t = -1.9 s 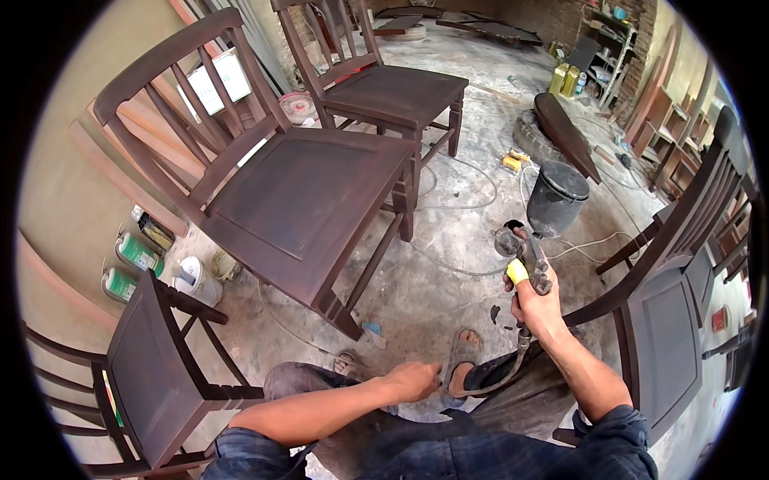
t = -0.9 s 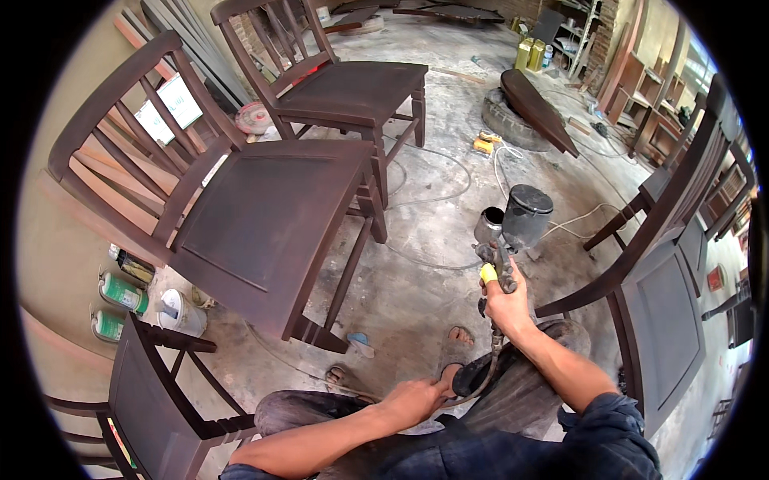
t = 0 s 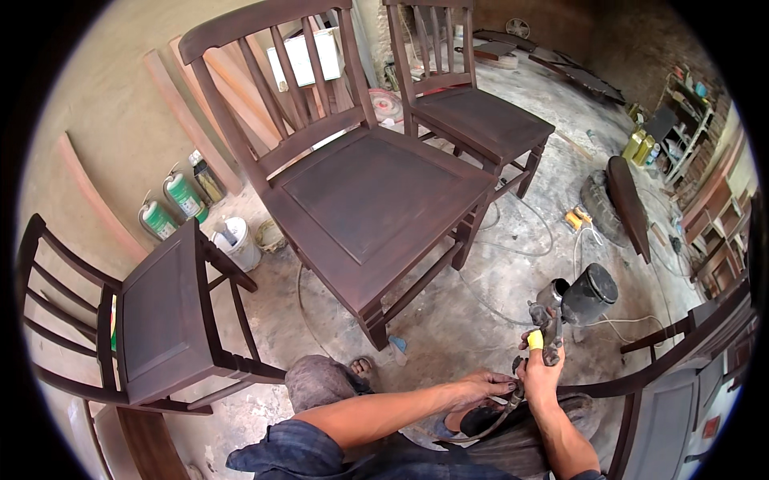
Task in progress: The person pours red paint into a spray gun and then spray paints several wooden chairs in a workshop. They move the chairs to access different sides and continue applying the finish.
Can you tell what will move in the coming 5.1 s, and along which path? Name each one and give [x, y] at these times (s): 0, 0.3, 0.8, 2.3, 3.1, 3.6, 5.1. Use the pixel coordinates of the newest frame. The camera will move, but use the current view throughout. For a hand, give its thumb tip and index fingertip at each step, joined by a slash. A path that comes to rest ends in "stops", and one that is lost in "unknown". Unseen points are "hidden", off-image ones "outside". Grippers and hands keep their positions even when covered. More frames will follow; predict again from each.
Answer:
spray gun with black cup: [555, 317] [558, 314] [560, 314] [549, 337] [556, 338] [551, 338] [548, 339]
left hand: [512, 386]/[518, 386] [512, 383]/[519, 384] [510, 386]/[517, 381] [503, 402]/[506, 397] [503, 396]/[514, 395] [503, 398]/[510, 400] [502, 384]/[503, 381]
right hand: [533, 343]/[548, 315] [532, 342]/[549, 310] [534, 338]/[551, 309] [526, 351]/[541, 329] [531, 353]/[545, 331] [527, 353]/[538, 338] [520, 356]/[537, 334]

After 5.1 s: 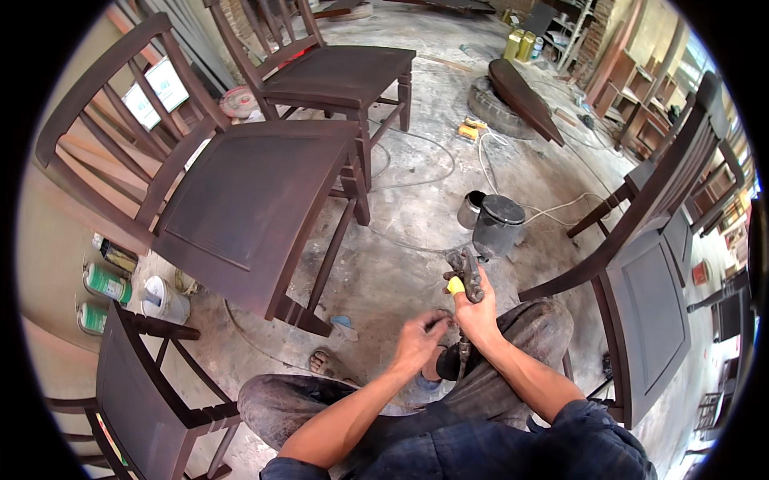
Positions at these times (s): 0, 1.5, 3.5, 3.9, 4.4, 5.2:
spray gun with black cup: [475, 259] [483, 236] [472, 234] [474, 234] [486, 242] [473, 268]
left hand: [448, 323]/[448, 319] [476, 309]/[471, 303] [464, 300]/[459, 293] [465, 298]/[459, 293] [453, 299]/[461, 281] [457, 340]/[469, 340]
right hand: [453, 288]/[461, 259] [451, 299]/[453, 277] [442, 297]/[448, 280] [443, 299]/[449, 281] [449, 294]/[460, 264] [453, 289]/[460, 270]

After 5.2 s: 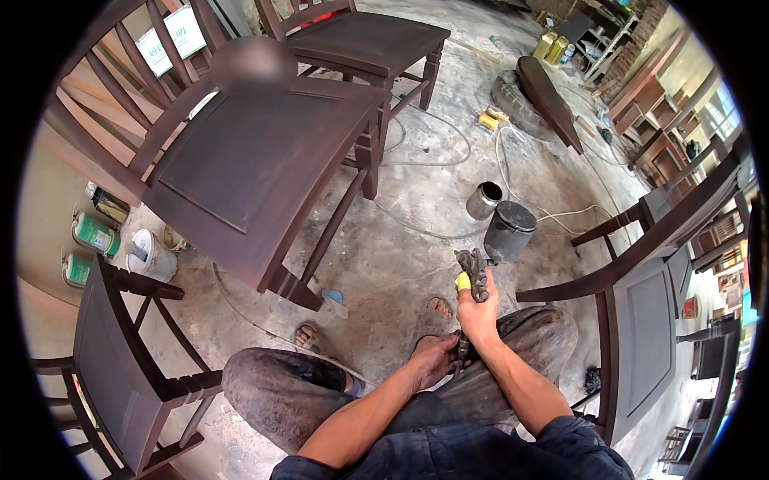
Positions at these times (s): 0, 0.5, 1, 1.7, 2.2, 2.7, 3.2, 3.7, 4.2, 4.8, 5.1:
spray gun with black cup: [483, 262] [483, 264] [483, 261] [481, 263] [478, 263] [482, 240] [491, 121] [470, 114] [458, 144] [462, 112] [463, 108]
air hose: [454, 374] [455, 375] [452, 376] [458, 374] [455, 373] [450, 384] [419, 319] [421, 298] [429, 309] [419, 297] [411, 296]
left hand: [455, 333]/[466, 335] [455, 334]/[465, 336] [454, 334]/[465, 334] [457, 335]/[465, 336] [455, 334]/[463, 335] [452, 354]/[447, 351] [403, 366]/[391, 361] [396, 385]/[391, 371] stops
right hand: [461, 281]/[470, 262] [461, 281]/[469, 261] [462, 279]/[467, 261] [461, 284]/[465, 264] [455, 281]/[461, 265] [463, 268]/[465, 235] [474, 145]/[467, 118] [456, 139]/[448, 113] [449, 177]/[436, 148] [451, 142]/[441, 114] [449, 133]/[442, 108]

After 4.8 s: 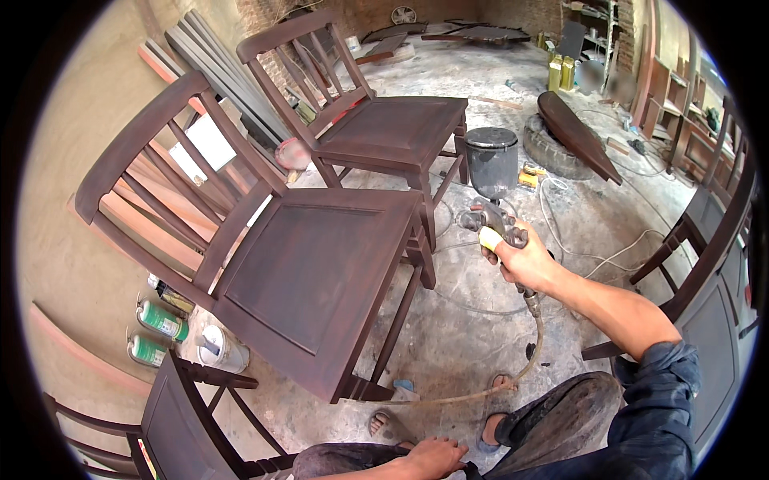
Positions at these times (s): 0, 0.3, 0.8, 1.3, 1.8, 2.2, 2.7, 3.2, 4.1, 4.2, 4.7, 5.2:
spray gun with black cup: [494, 209] [494, 205] [494, 287] [498, 242] [489, 275] [482, 352] [479, 352] [453, 424] [456, 418] [460, 407] [483, 352] [473, 387]
air hose: [475, 395] [468, 394] [473, 431] [468, 414] [461, 433] [482, 462] [483, 468] outside [430, 475] [431, 471] [442, 451] [436, 454]
left hand: [461, 467]/[460, 451] [462, 466]/[461, 450] [467, 465]/[463, 449] [469, 465]/[465, 449] [469, 466]/[465, 453] [470, 465]/[468, 453] [470, 463]/[469, 461] [469, 470]/[467, 468] outside outside outside outside/[475, 470]
right hand: [489, 244]/[475, 215] [485, 235]/[475, 208] [487, 327]/[471, 295] [489, 276]/[476, 247] [481, 316]/[467, 284] [477, 397]/[463, 368] [473, 401]/[461, 372] [456, 461]/[437, 437] [455, 451]/[439, 431] [459, 440]/[443, 419] [473, 390]/[465, 355] [467, 421]/[454, 394]

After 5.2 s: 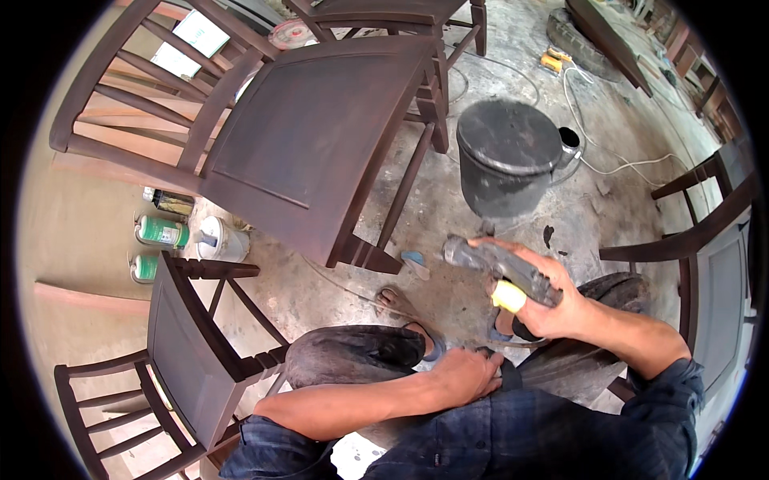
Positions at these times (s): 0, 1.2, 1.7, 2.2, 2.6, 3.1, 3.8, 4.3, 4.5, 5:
spray gun with black cup: [505, 246] [527, 153] [521, 162] [523, 167] [510, 275] [475, 307] [532, 225] [599, 217] [594, 211] [595, 200]
dark brown wooden chair: [294, 126] [294, 126] [294, 126] [294, 126] [294, 126] [294, 126] [294, 126] [306, 139] [312, 120] [322, 125]
air hose: [457, 335] [482, 296] [471, 307] [472, 310] [439, 348] [372, 358] [441, 343] [473, 303] [468, 298] [460, 348]
left hand: [497, 382]/[490, 362] [477, 381]/[485, 359] [478, 378]/[485, 356] [478, 378]/[484, 356] [480, 374]/[477, 361] [490, 368]/[482, 360] [262, 258]/[279, 256] [252, 239]/[291, 223] [269, 226]/[306, 219] [382, 206]/[396, 199]
right hand: [496, 292]/[481, 253] [516, 188]/[507, 158] [514, 199]/[506, 164] [511, 206]/[500, 170] [500, 318]/[488, 281] [475, 353]/[453, 312] [520, 273]/[504, 226] [580, 253]/[584, 213] [573, 252]/[579, 206] [579, 231]/[581, 194]

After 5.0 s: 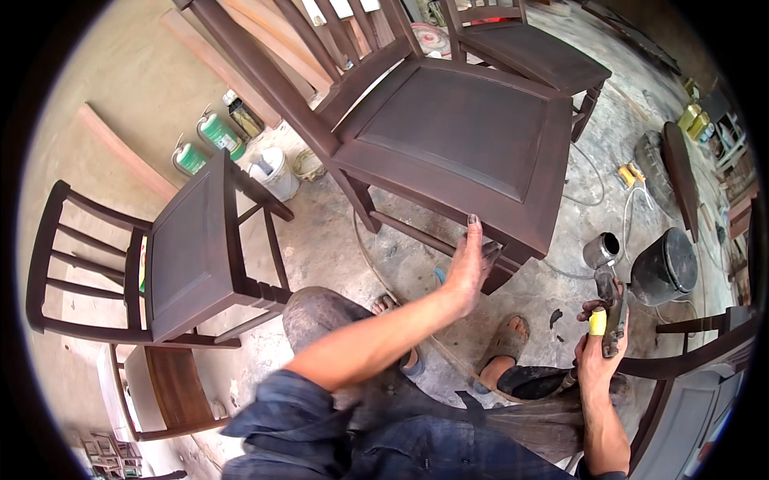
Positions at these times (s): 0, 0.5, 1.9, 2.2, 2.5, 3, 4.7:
spray gun with black cup: [620, 298] [610, 294] [612, 278] [610, 290] [598, 274] [576, 232] [536, 242]
dark brown wooden chair: [439, 130] [443, 124] [383, 121] [391, 133] [363, 120] [366, 112] [366, 112]
air hose: [463, 366] [449, 356] [427, 376] [436, 386] [433, 371] [449, 333] [438, 353]
left hand: [467, 220]/[468, 222] [288, 50]/[289, 59] [215, 99]/[221, 102] [214, 125]/[219, 130] [209, 134]/[204, 140] [285, 197]/[243, 184] [487, 305]/[492, 303]
right hand: [599, 315]/[611, 289] [584, 321]/[597, 287] [573, 304]/[595, 267] [575, 311]/[597, 274] [565, 290]/[582, 260] [552, 245]/[569, 217] [507, 254]/[523, 227]

